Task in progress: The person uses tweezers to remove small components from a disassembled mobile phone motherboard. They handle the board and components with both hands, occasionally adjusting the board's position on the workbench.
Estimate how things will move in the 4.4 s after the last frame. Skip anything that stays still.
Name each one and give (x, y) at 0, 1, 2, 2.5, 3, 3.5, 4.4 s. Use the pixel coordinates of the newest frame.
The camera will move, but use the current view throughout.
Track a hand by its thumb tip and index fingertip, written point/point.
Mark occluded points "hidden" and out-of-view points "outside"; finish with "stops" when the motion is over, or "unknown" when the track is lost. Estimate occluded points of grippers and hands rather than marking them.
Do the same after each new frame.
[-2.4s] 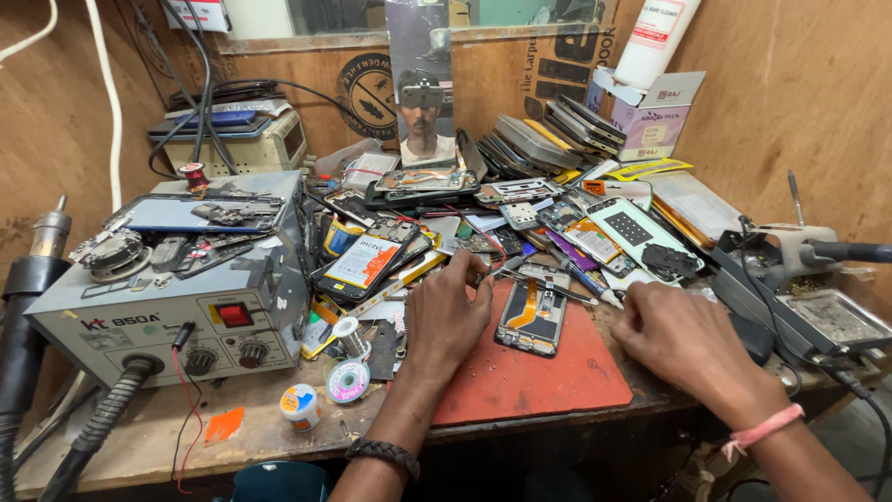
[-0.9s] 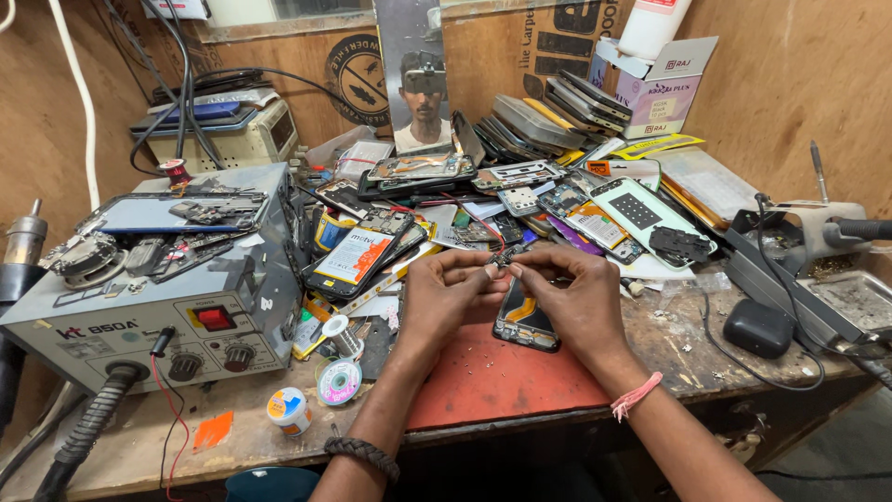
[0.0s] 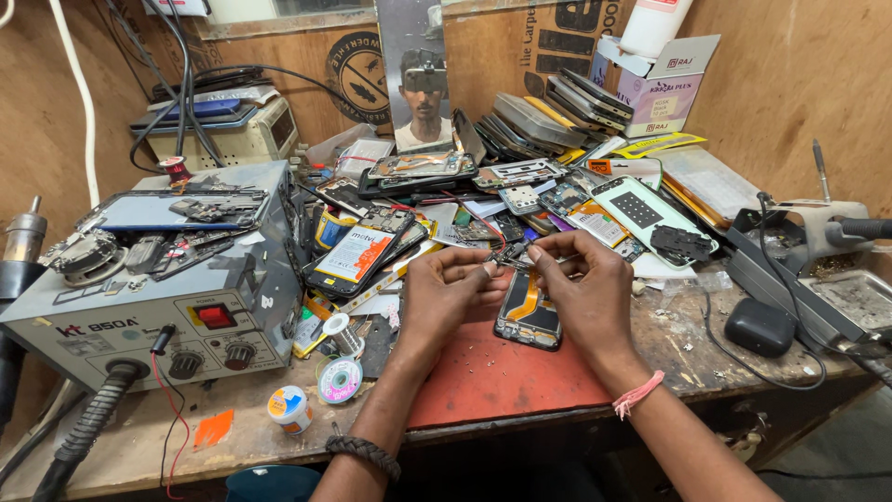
right hand: (532, 252)/(537, 249) (515, 266)/(513, 260) (515, 266)/(515, 260) (517, 264)/(517, 259) (518, 264)/(519, 259) (519, 263)/(520, 258) (522, 258)/(527, 254)

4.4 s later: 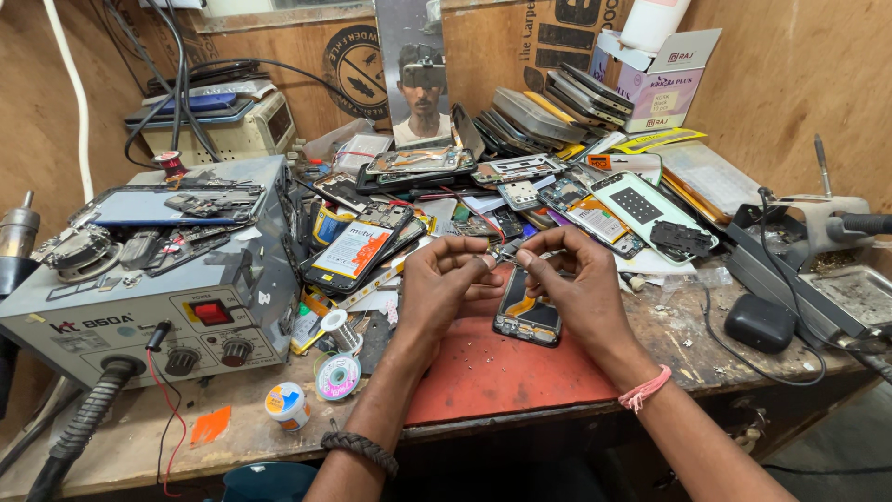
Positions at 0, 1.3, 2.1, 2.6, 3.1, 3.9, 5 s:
left hand: (483, 260)/(484, 248) (499, 267)/(501, 248) (494, 261)/(500, 251) (491, 260)/(495, 249) (495, 260)/(499, 248) (494, 265)/(494, 249) (505, 269)/(497, 249)

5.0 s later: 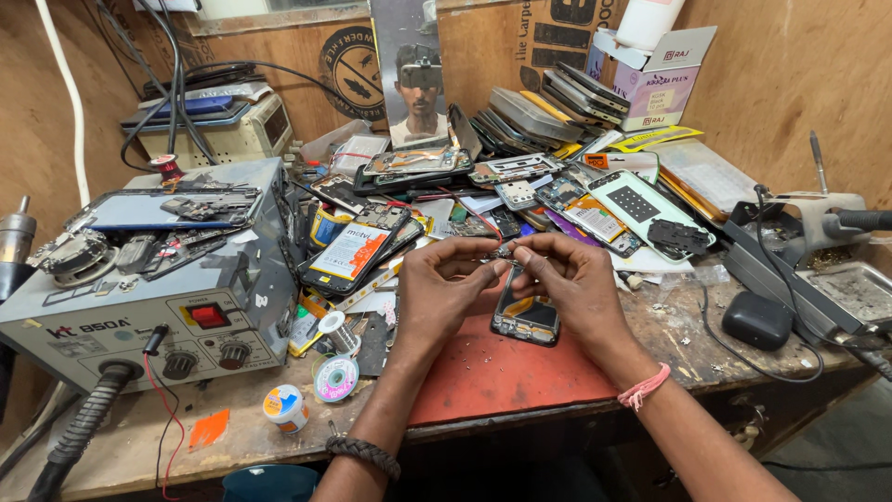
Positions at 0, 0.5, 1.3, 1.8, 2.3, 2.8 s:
left hand: (503, 266)/(495, 246) (497, 263)/(495, 247) (501, 266)/(491, 243) (503, 264)/(491, 242) (489, 252)/(492, 247) (491, 255)/(496, 251)

